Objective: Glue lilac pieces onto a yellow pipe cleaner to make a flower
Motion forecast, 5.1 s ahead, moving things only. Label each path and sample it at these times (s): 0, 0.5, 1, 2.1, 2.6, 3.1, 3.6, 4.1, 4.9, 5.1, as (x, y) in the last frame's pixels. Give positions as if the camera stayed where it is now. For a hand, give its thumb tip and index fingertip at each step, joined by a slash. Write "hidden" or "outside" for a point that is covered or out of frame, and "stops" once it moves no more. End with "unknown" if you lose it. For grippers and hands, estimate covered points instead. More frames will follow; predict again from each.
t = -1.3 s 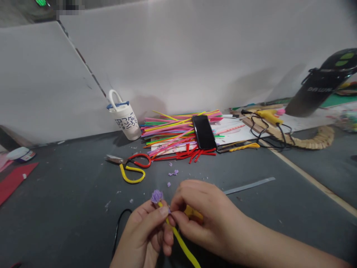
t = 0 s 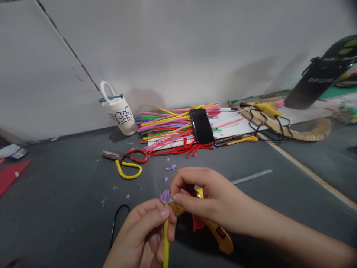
left hand: (173, 208)/(172, 218) (173, 213)/(171, 226) (170, 212)/(167, 220) (170, 209)/(168, 218) (171, 208)/(170, 222) (172, 209)/(168, 218) (172, 212)/(170, 223) (173, 210)/(169, 224) (177, 218)/(172, 231) (177, 214)/(174, 226)
right hand: (178, 198)/(179, 206) (174, 199)/(174, 211) (175, 203)/(180, 212) (178, 196)/(175, 199) (174, 200)/(177, 209) (176, 201)/(173, 205) (175, 203)/(175, 209) (174, 205)/(165, 190) (167, 215)/(168, 202) (165, 213)/(170, 201)

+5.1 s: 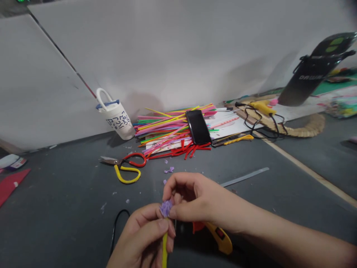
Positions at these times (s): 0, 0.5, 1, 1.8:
left hand: (174, 217)/(172, 229) (170, 211)/(169, 231) stops
right hand: (162, 217)/(167, 204) (168, 212)/(164, 206) stops

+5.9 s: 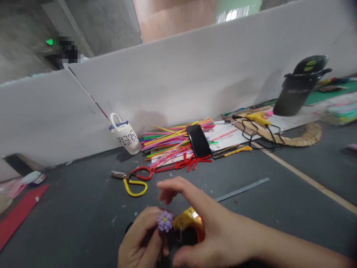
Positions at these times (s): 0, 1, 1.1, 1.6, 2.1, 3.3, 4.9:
yellow pipe cleaner with lilac flower head: (165, 225) (164, 203) (163, 203) (145, 192) (137, 181) (132, 197) (155, 197)
yellow hot glue gun with orange trigger: (192, 220) (192, 220) (192, 220) (192, 215) (200, 186) (208, 194) hidden
left hand: (161, 222)/(167, 220) (162, 178)/(166, 193) (161, 178)/(163, 189) (149, 181)/(149, 184) (141, 181)/(139, 182) (136, 183)/(138, 196) (153, 175)/(156, 184)
right hand: (173, 257)/(158, 193) (171, 168)/(181, 182) (174, 177)/(178, 181) (201, 228)/(201, 216) (202, 198)/(206, 191) (182, 211)/(183, 212) unknown

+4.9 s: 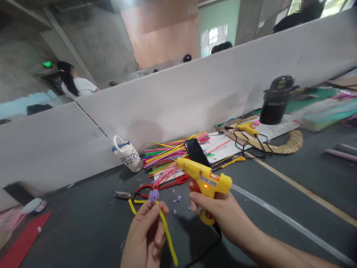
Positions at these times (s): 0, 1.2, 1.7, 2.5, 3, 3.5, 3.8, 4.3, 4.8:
yellow pipe cleaner with lilac flower head: (165, 223) (156, 223) (156, 223) (156, 222) (156, 222) (156, 222) (145, 225) (152, 221) (151, 219)
yellow hot glue gun with orange trigger: hidden (208, 216) (207, 215) (208, 215) (208, 216) (207, 217) (207, 200) (204, 229) (206, 234)
left hand: (161, 201)/(164, 209) (158, 205)/(156, 216) (158, 206)/(158, 216) (158, 206)/(157, 214) (157, 205)/(158, 212) (157, 207)/(157, 210) (145, 204)/(146, 214) (152, 194)/(153, 202) (151, 195)/(153, 200)

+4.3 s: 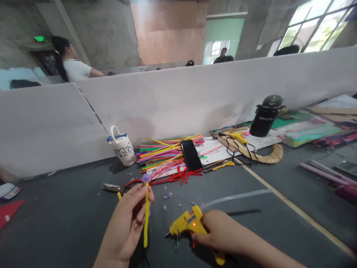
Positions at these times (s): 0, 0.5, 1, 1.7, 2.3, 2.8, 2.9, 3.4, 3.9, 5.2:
yellow pipe cleaner with lilac flower head: (147, 211) (145, 209) (144, 208) (147, 203) (163, 211) (162, 218) (162, 218) (163, 219) (164, 219) (170, 223)
small lilac piece: (170, 195) (167, 195) (164, 195) (163, 189) (157, 188) (167, 188) (168, 187) (172, 187) (176, 189) (188, 183)
left hand: (149, 185)/(149, 192) (147, 186)/(148, 191) (146, 185)/(147, 190) (148, 184)/(149, 187) (164, 193)/(162, 197) (165, 194)/(163, 199) (166, 194)/(164, 200) (166, 195)/(163, 200) (168, 196)/(166, 203) (172, 202)/(172, 205)
right hand: (195, 232)/(203, 239) (168, 202)/(167, 195) (169, 200)/(166, 192) (164, 189)/(164, 187) (163, 192)/(168, 196) (170, 190)/(175, 191) (168, 196)/(168, 193) (171, 194)/(170, 191) (176, 191)/(176, 190) (174, 193)/(178, 201)

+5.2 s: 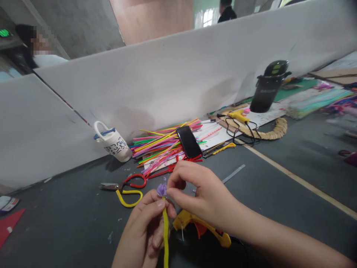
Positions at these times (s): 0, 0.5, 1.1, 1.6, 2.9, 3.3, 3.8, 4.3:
yellow pipe cleaner with lilac flower head: (166, 224) (165, 224) (163, 224) (167, 224) (166, 222) (168, 220) (171, 233) (171, 232)
left hand: (167, 199)/(168, 201) (167, 200)/(168, 202) (166, 200)/(167, 204) (170, 204)/(165, 208) (166, 202)/(166, 212) (171, 209)/(165, 205) (174, 232)/(165, 229) (174, 230)/(166, 222)
right hand: (168, 189)/(173, 198) (167, 191)/(169, 198) (171, 190)/(168, 194) (171, 198)/(167, 202) (169, 197)/(168, 199) (163, 224)/(160, 203) (176, 236)/(168, 228) (173, 236)/(165, 225)

